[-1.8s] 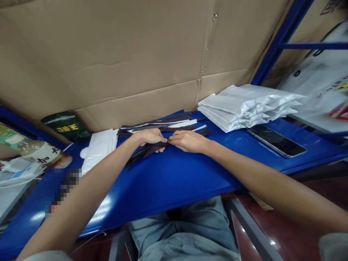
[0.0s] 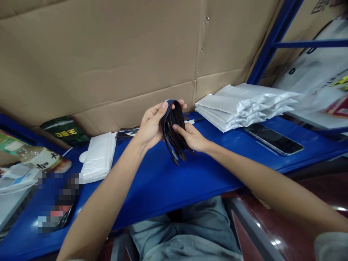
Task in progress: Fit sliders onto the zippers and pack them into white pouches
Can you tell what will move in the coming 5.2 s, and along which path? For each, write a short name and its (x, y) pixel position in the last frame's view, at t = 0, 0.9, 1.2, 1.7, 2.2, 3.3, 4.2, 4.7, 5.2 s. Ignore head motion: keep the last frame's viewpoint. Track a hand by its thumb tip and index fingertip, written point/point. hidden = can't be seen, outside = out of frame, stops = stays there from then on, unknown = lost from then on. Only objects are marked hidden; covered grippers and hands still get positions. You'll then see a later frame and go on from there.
bundle of dark zippers: (173, 128) (163, 125) (159, 129) (155, 137) (152, 162) (173, 161) (157, 152) (159, 152) (157, 155)
white padded pouch: (98, 155) (98, 155) (98, 155) (94, 158) (111, 156) (138, 156) (132, 159) stops
left hand: (169, 101)/(172, 106) (148, 105)/(154, 111) (143, 117)/(148, 123) (92, 175)/(95, 170) (127, 161)/(128, 162) (149, 175)/(154, 143) (155, 159)/(155, 152) (157, 164)/(155, 151) (157, 165)/(155, 151)

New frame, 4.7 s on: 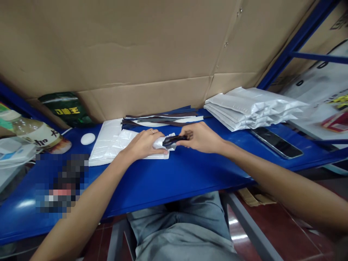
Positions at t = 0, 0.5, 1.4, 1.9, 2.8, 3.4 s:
white padded pouch: (145, 145) (143, 146) (145, 145) (142, 146) (143, 142) (157, 125)
left hand: (167, 152)/(165, 140) (167, 153)/(165, 140) (158, 141)/(140, 129) (156, 159)/(150, 139) (126, 149)/(115, 151) unknown
right hand: (176, 145)/(181, 142) (168, 146)/(166, 150) (172, 147)/(165, 150) (157, 149)/(153, 143) (161, 153)/(160, 149) (171, 138)/(175, 134)

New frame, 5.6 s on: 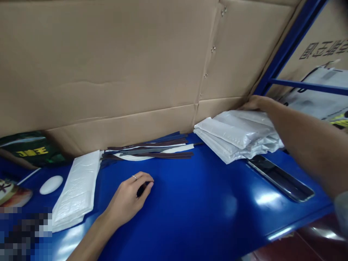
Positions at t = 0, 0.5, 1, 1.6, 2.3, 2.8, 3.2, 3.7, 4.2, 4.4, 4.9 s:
gray zipper: (144, 152) (144, 152) (150, 155) (156, 168) (158, 175) (144, 166) (143, 185) (140, 199) (153, 192) (159, 191) (159, 191)
left hand: (150, 184)/(155, 183) (110, 169)/(109, 160) (124, 157)/(126, 157) (150, 186)/(151, 183) (148, 186)/(151, 183) (95, 162)/(94, 159) (153, 189)/(148, 187) (130, 187)/(127, 191) (108, 183)/(101, 189) (99, 171)/(102, 165) (101, 172)/(105, 167)

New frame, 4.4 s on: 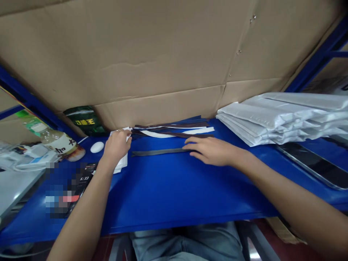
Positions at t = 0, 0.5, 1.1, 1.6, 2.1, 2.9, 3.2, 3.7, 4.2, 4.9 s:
navy zipper: hidden hidden (172, 141) (178, 140) (180, 140) (177, 138) (172, 139) (176, 144) (166, 124) (168, 141)
left hand: (130, 138)/(132, 134) (131, 139)/(133, 137) (167, 146)/(169, 143) (175, 153)/(176, 152) (173, 148)/(173, 149) (180, 155)/(172, 150) (176, 151)/(168, 152) (172, 147)/(164, 153) (117, 124)/(114, 131) (174, 151)/(171, 154)
right hand: (192, 153)/(184, 150) (186, 159)/(179, 153) (177, 157)/(174, 152) (176, 154)/(179, 155) (184, 146)/(186, 150) (181, 151)/(181, 154) (178, 152)/(182, 155) (180, 149)/(182, 153) (217, 123)/(216, 125) (179, 152)/(178, 149)

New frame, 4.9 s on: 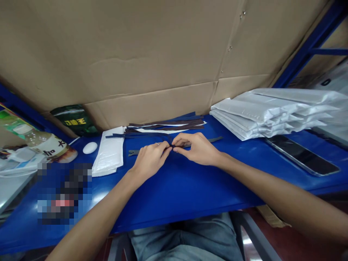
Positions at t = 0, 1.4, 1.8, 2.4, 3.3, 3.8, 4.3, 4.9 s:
navy zipper: (163, 138) (176, 145) stops
navy zipper: hidden hidden hidden (163, 127) (166, 131) (168, 132) (165, 131) (174, 135)
left hand: (170, 149)/(167, 151) (133, 143)/(121, 152) (131, 127)/(130, 126) (125, 123)/(125, 123) (174, 145)/(177, 143) (174, 150)/(180, 154) (180, 158)/(177, 151) (172, 145)/(170, 147)
right hand: (174, 149)/(174, 146) (219, 132)/(223, 131) (212, 131)/(216, 128) (207, 131)/(213, 128) (176, 148)/(175, 148) (178, 157)/(178, 159) (173, 154)/(177, 158) (180, 140)/(182, 145)

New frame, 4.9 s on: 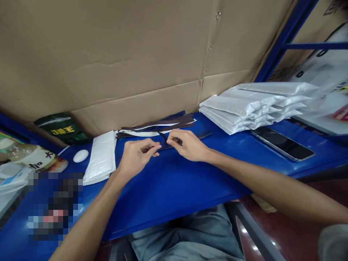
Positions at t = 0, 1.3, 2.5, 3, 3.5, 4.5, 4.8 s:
navy zipper: (163, 136) (151, 137) (166, 146) stops
left hand: (162, 147)/(160, 149) (162, 151)/(161, 153) (124, 160)/(119, 166) (119, 144)/(118, 146) (122, 136)/(122, 135) unknown
right hand: (169, 141)/(172, 146) (168, 147)/(164, 146) (211, 130)/(209, 127) (202, 126)/(206, 119) (193, 132)/(195, 124) (189, 134)/(191, 129) (178, 140)/(176, 136)

